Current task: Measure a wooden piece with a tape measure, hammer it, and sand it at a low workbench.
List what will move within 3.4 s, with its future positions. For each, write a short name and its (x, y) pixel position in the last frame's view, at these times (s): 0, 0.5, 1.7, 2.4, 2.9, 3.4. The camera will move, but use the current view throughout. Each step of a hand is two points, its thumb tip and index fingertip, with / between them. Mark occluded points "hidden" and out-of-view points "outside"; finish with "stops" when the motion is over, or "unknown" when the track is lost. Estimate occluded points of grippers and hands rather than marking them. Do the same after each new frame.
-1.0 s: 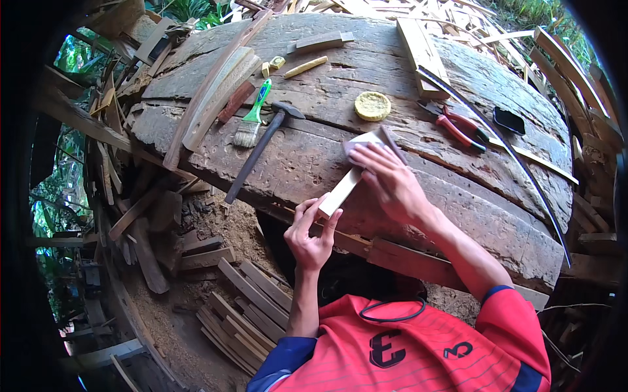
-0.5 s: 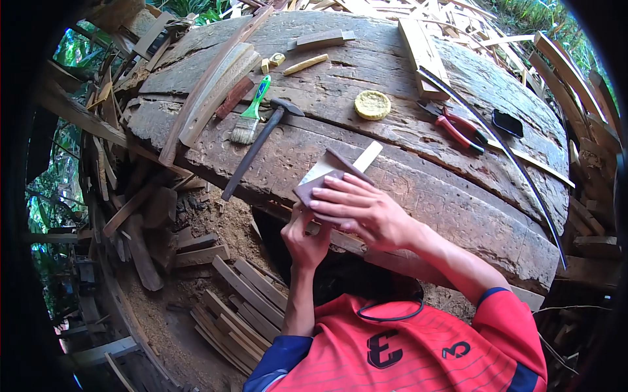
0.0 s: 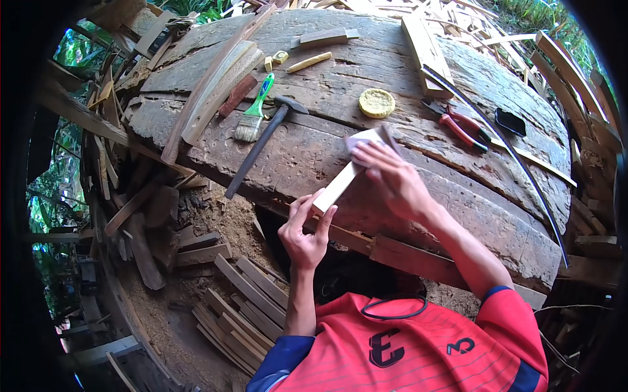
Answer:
short pale wooden strip: (343, 179) (343, 194) (346, 182) (338, 186) (336, 189) (326, 205)
folded sandpaper sheet: (369, 143) (353, 153) (365, 144) (360, 148) (354, 149) (347, 161)
left hand: (334, 205)/(319, 190) (335, 216)/(323, 197) (339, 212)/(320, 210) (333, 207)/(317, 210) (328, 205)/(320, 209) (336, 208)/(322, 213)
right hand: (364, 182)/(347, 158) (357, 189)/(340, 167) (360, 184)/(345, 165) (359, 188)/(341, 167) (360, 183)/(343, 165) (355, 201)/(336, 182)

